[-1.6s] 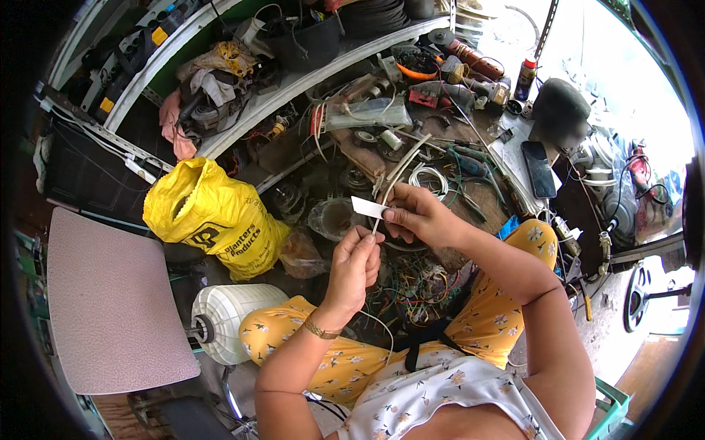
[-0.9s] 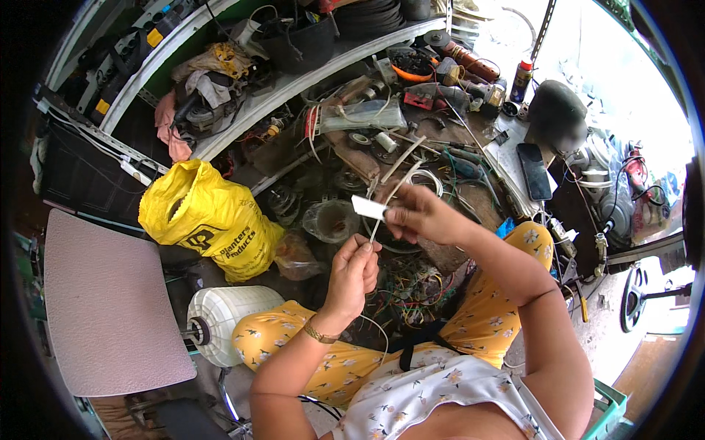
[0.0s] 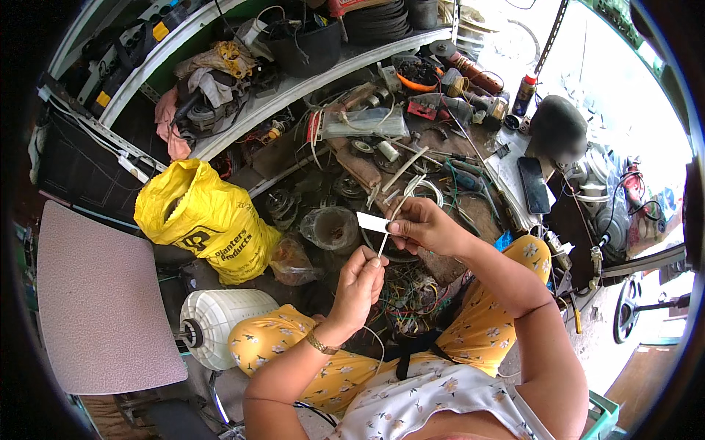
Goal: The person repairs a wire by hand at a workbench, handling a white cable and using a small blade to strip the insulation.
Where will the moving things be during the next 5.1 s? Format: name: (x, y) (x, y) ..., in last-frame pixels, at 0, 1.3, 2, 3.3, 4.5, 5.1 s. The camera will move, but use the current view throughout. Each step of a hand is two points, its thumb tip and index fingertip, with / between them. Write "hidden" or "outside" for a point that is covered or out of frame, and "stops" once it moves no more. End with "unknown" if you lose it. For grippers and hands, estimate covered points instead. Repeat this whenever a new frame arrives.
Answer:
utility knife with red handle: (384, 227) (385, 237) (385, 232) (388, 234) (390, 243) (394, 234)
left hand: (378, 257)/(386, 265) (378, 255)/(385, 262) (380, 248)/(381, 249) (380, 255)/(385, 255) (379, 251)/(390, 258) (388, 254)/(397, 261)
right hand: (389, 227)/(388, 227) (393, 238)/(386, 232) (393, 233)/(386, 231) (396, 234)/(391, 234) (396, 241)/(391, 233) (402, 234)/(397, 230)

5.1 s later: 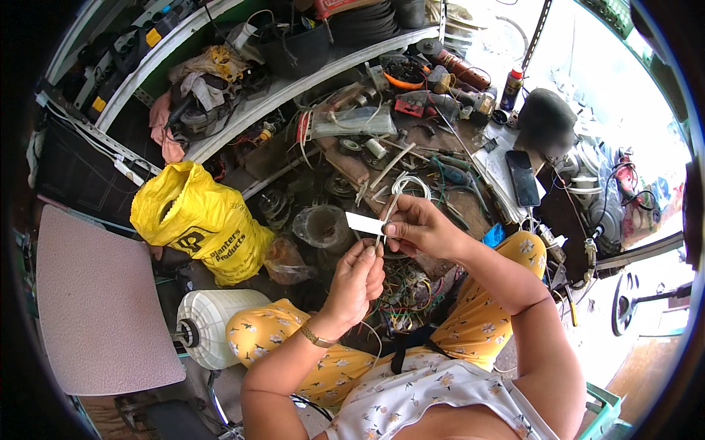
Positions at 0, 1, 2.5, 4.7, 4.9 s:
utility knife with red handle: (379, 228) (397, 209) hidden (511, 242) (511, 242)
white cable: (377, 245) (379, 241) (384, 243) (420, 237) (416, 231)
left hand: (373, 247)/(383, 253) (373, 252)/(382, 258) (378, 255)/(386, 265) (422, 239)/(415, 243) (414, 233)/(408, 237)
right hand: (386, 227)/(382, 224) (399, 214)/(395, 210) (432, 197)/(427, 195) (431, 233)/(437, 234) (432, 232)/(430, 231)

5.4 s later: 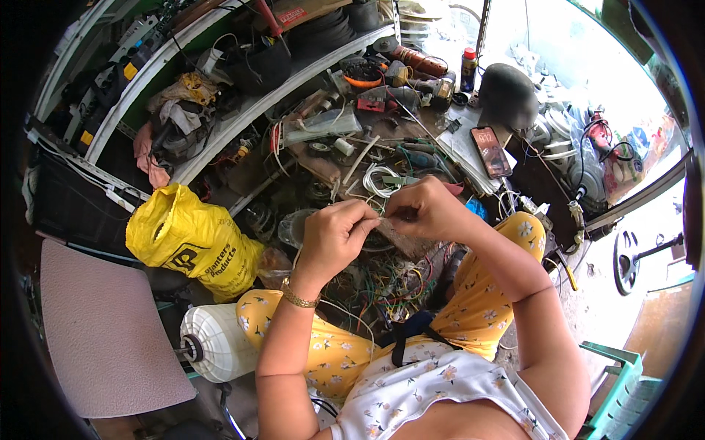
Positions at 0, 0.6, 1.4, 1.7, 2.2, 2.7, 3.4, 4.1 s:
utility knife with red handle: (446, 187) (446, 187) (446, 187) (446, 187) (446, 187) (446, 187) (416, 189) (517, 133)
white cable: (379, 220) (383, 218) (368, 220) (361, 204) (332, 244) (339, 255) (373, 232) (412, 232)
left hand: (377, 220)/(372, 219) (378, 216)/(379, 211) (343, 195)/(349, 201) (324, 181)/(328, 188) (223, 158)/(228, 173) (281, 132)/(284, 140) (378, 237)/(387, 241) (408, 231)/(409, 229)
right hand: (396, 220)/(396, 215) (394, 222)/(393, 223) (392, 224)/(392, 224) (384, 196)/(382, 197) (375, 269)/(370, 266) (408, 254)/(409, 219) (415, 184)/(419, 176) (511, 140)/(514, 129)

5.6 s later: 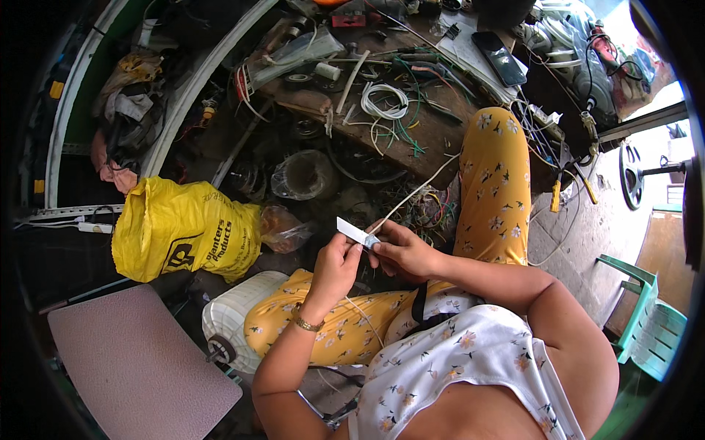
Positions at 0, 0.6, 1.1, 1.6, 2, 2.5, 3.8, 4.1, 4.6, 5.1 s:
utility knife with red handle: (369, 241) (374, 236) (393, 209) (409, 193) (406, 197) (405, 188) (393, 197) (393, 201) (410, 178) (390, 206)
white cable: (361, 244) (365, 243) (368, 238) (371, 236) (370, 239) (380, 211) (380, 202) (380, 206) (383, 209) (383, 213)
left hand: (359, 244)/(359, 244) (360, 245)/(360, 248) (362, 243)/(360, 249) (361, 246)/(360, 251) (362, 248)/(363, 250) (374, 217)/(379, 222) (374, 201)/(382, 205) (374, 206)/(379, 209) (374, 213)/(383, 219) (376, 213)/(383, 220)
right hand: (374, 245)/(365, 236) (377, 239)/(371, 233) (396, 214)/(391, 209) (411, 194)/(407, 191) (408, 198)/(405, 195) (407, 190)/(404, 191) (395, 200)/(388, 191) (396, 204)/(389, 197) (408, 187)/(406, 188) (392, 209)/(385, 204)

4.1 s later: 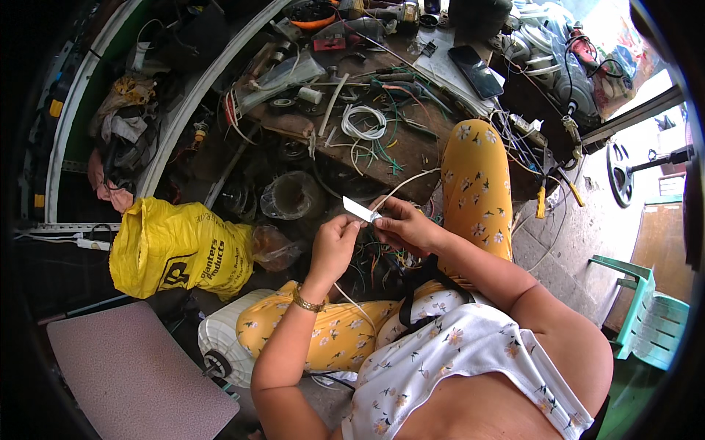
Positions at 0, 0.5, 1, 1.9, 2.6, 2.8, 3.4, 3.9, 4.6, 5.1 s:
utility knife with red handle: (373, 218) (388, 196) (369, 223) (377, 216) (410, 185) (376, 225) (372, 222) (392, 206) (413, 182) (433, 147)
white cable: (361, 223) (364, 226) (364, 230) (365, 234) (361, 225) (358, 226) (365, 231) (370, 238) (368, 244) (342, 223)
left hand: (355, 223)/(361, 226) (355, 231)/(364, 236) (357, 230)/(364, 237) (358, 236)/(367, 242) (354, 232)/(361, 236) (351, 228)/(359, 233) (359, 234)/(363, 238) (362, 242)/(368, 247) (355, 257)/(360, 261) (338, 235)/(346, 238)
right hand: (376, 221)/(370, 214) (387, 204)/(385, 205) (373, 226)/(366, 221) (381, 216)/(379, 215) (400, 199)/(398, 201) (381, 219)/(376, 216) (376, 224)/(373, 220) (394, 206)/(394, 207) (422, 172)/(420, 173) (427, 140)/(425, 126)

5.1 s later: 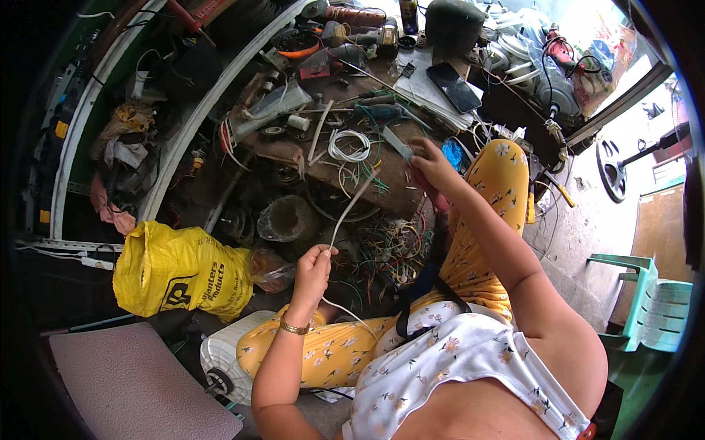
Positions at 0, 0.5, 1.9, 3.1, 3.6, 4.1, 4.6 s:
utility knife with red handle: (415, 165) (434, 155) (434, 155) (434, 155) (434, 155) (434, 155) (430, 127)
white cable: (333, 242) (339, 228) (345, 239) (371, 249) (359, 239) (364, 242) (343, 246)
bare copper wire: hidden hidden (273, 207) (472, 67) (414, 178) hidden hidden
left hand: (329, 253)/(338, 256) (333, 237)/(341, 238) (310, 168)/(318, 170) (365, 228)/(383, 227) (364, 198)/(364, 201) (377, 188)/(376, 191) (363, 197)/(366, 195)
right hand: (411, 159)/(408, 145) (351, 142)/(343, 149) (322, 180)/(321, 173) (484, 89)/(481, 88) (476, 174)/(475, 172) (482, 167)/(484, 165) (436, 137)/(436, 129)

